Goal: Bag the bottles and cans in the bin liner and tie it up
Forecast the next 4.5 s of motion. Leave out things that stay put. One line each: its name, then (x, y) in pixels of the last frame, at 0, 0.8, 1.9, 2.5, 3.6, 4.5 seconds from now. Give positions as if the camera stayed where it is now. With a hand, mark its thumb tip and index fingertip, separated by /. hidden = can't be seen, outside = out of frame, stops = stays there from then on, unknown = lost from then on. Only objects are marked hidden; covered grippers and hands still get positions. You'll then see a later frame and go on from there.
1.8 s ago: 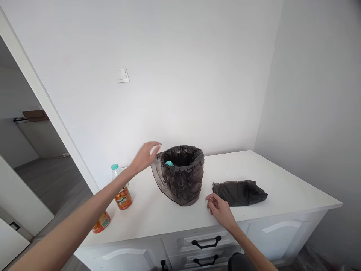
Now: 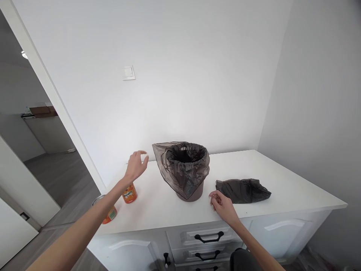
orange soda can: (129, 193) (175, 146) (187, 160) (187, 160) hidden hidden
orange soda can: (108, 212) (108, 212) (105, 214) (165, 146) (181, 166) (179, 166)
translucent dark bin liner: (184, 168) (184, 168) (184, 168) (184, 168) (184, 168) (175, 169)
left hand: (148, 157)/(146, 154) (173, 144)/(167, 133) (115, 202)/(110, 201) (165, 138)/(158, 137) (180, 179)/(178, 177) (150, 150)/(148, 148)
right hand: (211, 198)/(210, 198) (211, 200)/(210, 200) (211, 201)/(210, 200) (212, 200)/(210, 199) (211, 200)/(209, 200) (199, 153)/(201, 149)

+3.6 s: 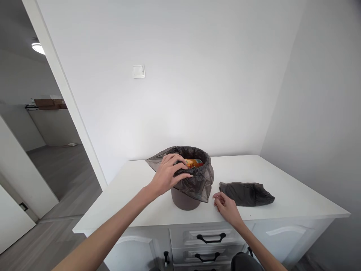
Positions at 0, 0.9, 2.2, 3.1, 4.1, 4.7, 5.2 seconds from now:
translucent dark bin liner: (189, 172) (184, 166) (182, 150) (183, 147) (189, 143) (183, 141) (179, 140)
left hand: (191, 175)/(188, 172) (161, 145)/(158, 144) (153, 136)/(151, 134) (154, 133)/(151, 131) (174, 117)/(172, 116) (161, 117)/(158, 114) (150, 123)/(148, 120)
right hand: (216, 199)/(214, 199) (208, 151)/(209, 148) (206, 127)/(212, 122) (216, 120)/(220, 116) (216, 124)/(221, 123) (214, 125)/(219, 121) (212, 117)/(217, 114)

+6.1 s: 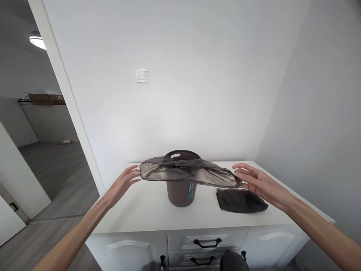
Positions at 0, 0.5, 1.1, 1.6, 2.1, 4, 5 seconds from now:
translucent dark bin liner: (185, 170) (185, 169) (185, 154) (180, 131) (150, 172) (142, 216) (149, 221)
left hand: (137, 173)/(140, 167) (170, 164)/(171, 156) (176, 141)/(172, 150) (154, 104)/(158, 108) unknown
right hand: (238, 174)/(233, 167) (202, 182)/(200, 169) (198, 138)/(199, 146) (208, 95)/(205, 101) (190, 87)/(178, 96) (127, 201)/(130, 191) (152, 189)/(166, 195)

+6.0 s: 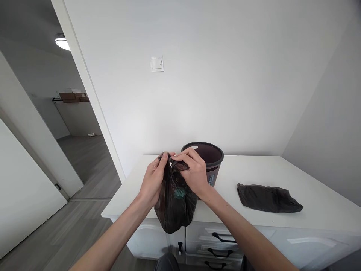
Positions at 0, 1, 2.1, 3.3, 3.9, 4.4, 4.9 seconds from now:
translucent dark bin liner: (175, 198) (168, 212) (267, 156) (252, 164) stops
left hand: (170, 153)/(177, 154) (165, 162)/(170, 171) (169, 187)/(169, 190) (172, 189)/(171, 191) stops
right hand: (180, 159)/(171, 161) (168, 194)/(164, 183) (272, 153)/(274, 157) (241, 192)/(247, 186) unknown

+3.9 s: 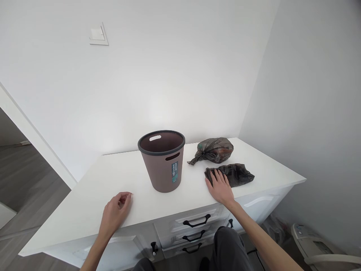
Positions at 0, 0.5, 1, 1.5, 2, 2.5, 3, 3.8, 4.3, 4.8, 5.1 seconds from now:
translucent dark bin liner: (231, 175) (231, 175) (231, 175) (231, 175) (231, 175) (231, 175) (217, 192) hidden hidden hidden hidden
left hand: (131, 195)/(131, 197) (131, 195)/(132, 198) (131, 196)/(132, 198) (132, 196)/(132, 198) (132, 196)/(132, 198) (131, 197)/(131, 199) (131, 198)/(131, 200) outside outside (69, 242)/(61, 266) outside/(35, 232)

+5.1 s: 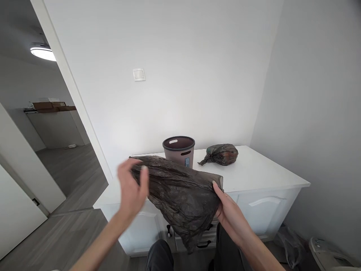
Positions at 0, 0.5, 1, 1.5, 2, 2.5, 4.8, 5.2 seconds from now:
translucent dark bin liner: (180, 194) (193, 181) (182, 188) (171, 180) (174, 179) (178, 169) (172, 145) (175, 139)
left hand: (145, 168)/(140, 160) (190, 194)/(187, 204) (160, 176)/(161, 180) (164, 182)/(166, 182) (143, 181)/(149, 172) (158, 162)/(154, 153) (170, 142)/(173, 140) (170, 130)/(170, 134)
right hand: (215, 183)/(203, 183) (214, 180)/(201, 181) (189, 213)/(192, 214) (165, 212)/(156, 202) (195, 176)/(194, 181) (192, 178)/(181, 166) (174, 137)/(176, 139) (183, 129)/(183, 132)

